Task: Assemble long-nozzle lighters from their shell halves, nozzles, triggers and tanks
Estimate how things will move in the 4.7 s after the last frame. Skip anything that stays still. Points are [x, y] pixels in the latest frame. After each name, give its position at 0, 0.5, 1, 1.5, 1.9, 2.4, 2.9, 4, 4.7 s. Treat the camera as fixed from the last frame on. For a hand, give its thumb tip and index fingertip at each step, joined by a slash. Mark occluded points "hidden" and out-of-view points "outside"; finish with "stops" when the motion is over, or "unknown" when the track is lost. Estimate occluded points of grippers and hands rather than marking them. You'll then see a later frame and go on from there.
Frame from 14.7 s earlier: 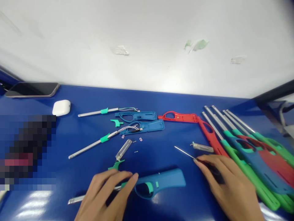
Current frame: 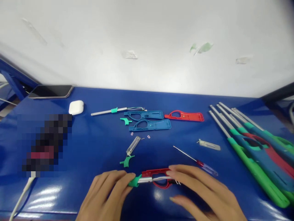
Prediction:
red lighter shell half: [166, 176] [168, 176] [169, 177] [169, 178] [170, 179] stops
metal nozzle with green collar and wires: [134, 182] [133, 178] [132, 178] [132, 178] [132, 178] [132, 178] [132, 178] [137, 173] [134, 172]
left hand: [130, 190]/[135, 177] [126, 187]/[134, 171] [125, 182]/[144, 174] [127, 181]/[145, 173] [127, 182]/[143, 174] [126, 182]/[143, 174] [127, 183]/[143, 175] [155, 183]/[164, 180] [130, 158]/[127, 152]
right hand: [182, 194]/[172, 174] [177, 190]/[164, 185] [175, 188]/[170, 173] [171, 190]/[169, 172] [171, 190]/[168, 174] [180, 192]/[178, 188] [185, 187]/[179, 185] [184, 187]/[179, 187] [186, 189]/[180, 189]

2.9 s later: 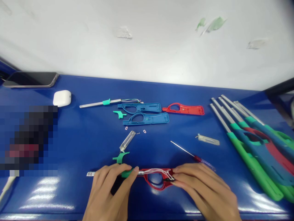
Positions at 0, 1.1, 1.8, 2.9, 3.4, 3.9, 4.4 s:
metal nozzle with green collar and wires: [125, 174] [130, 170] [128, 168] [128, 166] stops
green trigger: [120, 158] [120, 158] [120, 156] hidden [155, 179] [159, 181] [158, 181]
left hand: [120, 179]/[138, 171] [150, 178]/[160, 175] [123, 154]/[120, 147] unknown

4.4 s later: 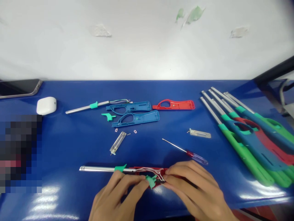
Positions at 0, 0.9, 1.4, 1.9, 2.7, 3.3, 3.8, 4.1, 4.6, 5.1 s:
red lighter shell half: [161, 173] [161, 172] [161, 173] [164, 170] [165, 167] [164, 167] stops
metal nozzle with green collar and wires: [119, 169] [118, 169] [118, 170] [116, 174] [116, 174] [116, 173] [116, 169] stops
green trigger: [151, 181] [153, 181] [154, 180] [155, 178] [156, 178] [158, 181] [156, 175] [155, 172] stops
left hand: [125, 187]/[148, 181] [133, 181]/[148, 179] [134, 180]/[149, 179] [129, 182]/[148, 176] [134, 178]/[148, 176] [138, 174]/[151, 178] [135, 175]/[149, 173] [135, 172]/[148, 169] [136, 170]/[148, 169] [137, 176]/[150, 170]
right hand: [170, 182]/[166, 183] [172, 182]/[167, 181] [171, 185]/[166, 182] [177, 185]/[164, 183] [180, 182]/[169, 186] [178, 181]/[171, 189] [172, 177]/[165, 183] [171, 177]/[162, 179] [171, 175]/[162, 179] [170, 176]/[164, 177]

